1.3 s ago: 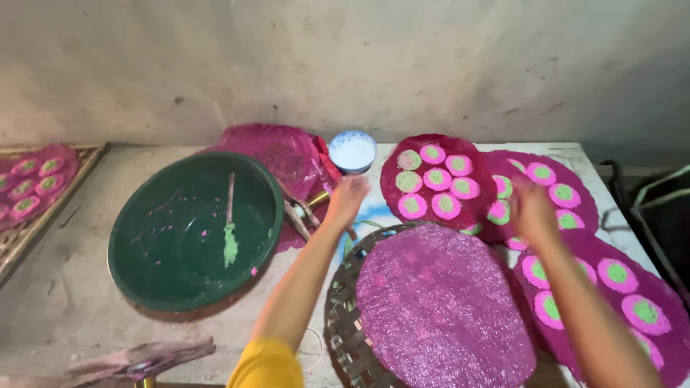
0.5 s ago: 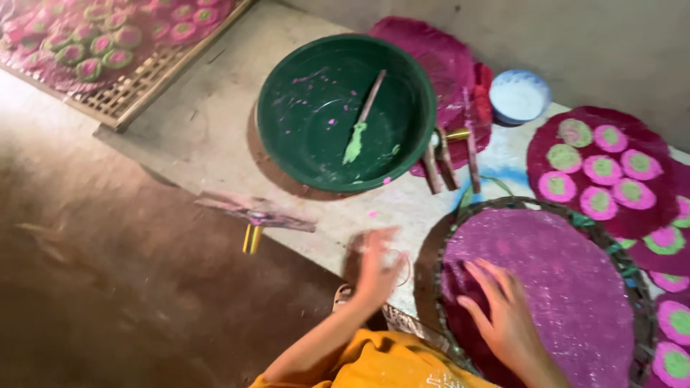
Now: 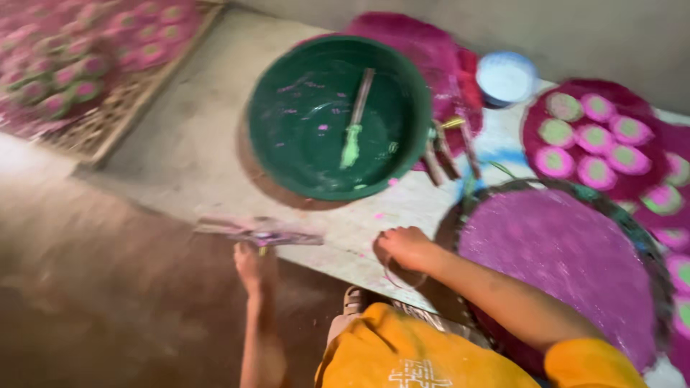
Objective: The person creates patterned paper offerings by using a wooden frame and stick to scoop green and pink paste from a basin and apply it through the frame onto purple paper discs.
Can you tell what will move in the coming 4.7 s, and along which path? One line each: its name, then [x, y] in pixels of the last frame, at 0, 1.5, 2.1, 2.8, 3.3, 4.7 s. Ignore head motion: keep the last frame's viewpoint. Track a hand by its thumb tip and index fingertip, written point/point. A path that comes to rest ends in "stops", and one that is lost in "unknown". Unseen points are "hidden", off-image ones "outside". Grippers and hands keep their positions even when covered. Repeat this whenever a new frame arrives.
wooden press frame with brass barrel: [260, 236] [539, 245] [567, 241] [482, 376] [380, 343] [298, 185]
wooden plunger with white peg: [260, 227] [549, 232] [582, 228] [510, 362] [374, 327] [362, 154]
thin ring mold: [405, 269] [515, 246] stops
left hand: [272, 243]/[252, 240] [483, 169]/[484, 190] [521, 167]/[526, 178] [490, 364]/[515, 332] [346, 316]/[354, 307] [314, 212]/[325, 204]
right hand: [393, 253]/[389, 248] [588, 253]/[588, 280] [620, 252]/[612, 263] outside/[590, 358] [480, 383]/[496, 366] [437, 154]/[438, 149]

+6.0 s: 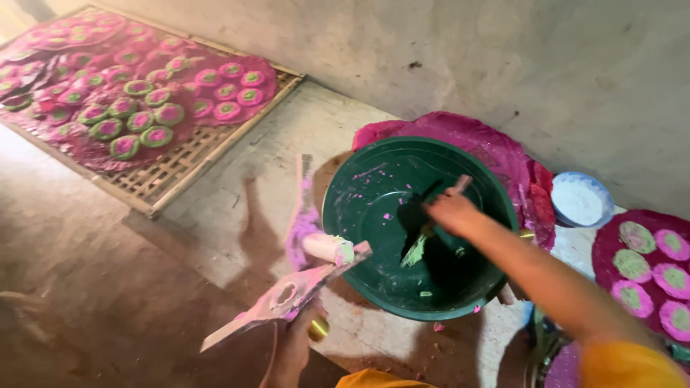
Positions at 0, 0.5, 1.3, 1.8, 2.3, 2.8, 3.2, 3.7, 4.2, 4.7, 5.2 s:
wooden press frame with brass barrel: [289, 299] [383, 304] [345, 271] [335, 266] [334, 272] [368, 268] [376, 282] [271, 260] [488, 375] outside outside
wooden plunger with white peg: [309, 239] [419, 239] [383, 213] [368, 208] [357, 209] [378, 197] [416, 223] [298, 206] outside outside outside
wooden scooping stick: [433, 221] [433, 287] [430, 306] [444, 343] [448, 306] [424, 283] [438, 292] [453, 259] [457, 293] stops
lump of green paste: [414, 252] [398, 297] [368, 267] [355, 260] [352, 267] [383, 258] [387, 280] [279, 253] [490, 366] outside outside
left hand: [316, 301]/[313, 289] [398, 308]/[391, 270] [378, 278]/[377, 256] [372, 271]/[364, 246] [376, 272]/[370, 245] [381, 264]/[366, 230] [383, 280]/[367, 230] [305, 264]/[300, 244] outside/[522, 376] outside outside
right hand: [438, 220]/[432, 214] [450, 304]/[432, 283] [486, 367]/[459, 318] [480, 361]/[458, 369] [471, 342]/[457, 323] [441, 322]/[435, 294] [472, 319]/[452, 291] [480, 287]/[466, 253] outside/[638, 376] outside outside

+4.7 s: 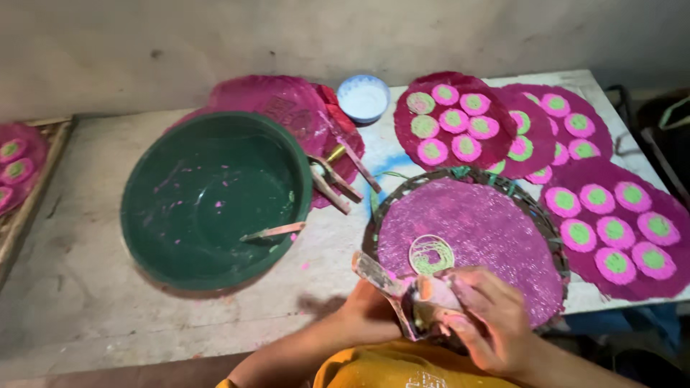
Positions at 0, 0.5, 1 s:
wooden press frame with brass barrel: [403, 302] [476, 252] [460, 254]
wooden plunger with white peg: [442, 302] [520, 233] [491, 246]
lump of green paste: [384, 265] [483, 252] [469, 259]
left hand: [423, 317]/[434, 289] [435, 250]/[464, 187] [402, 182]/[421, 194]
right hand: [446, 315]/[444, 285] [549, 258]/[504, 279] [525, 272]/[526, 296]

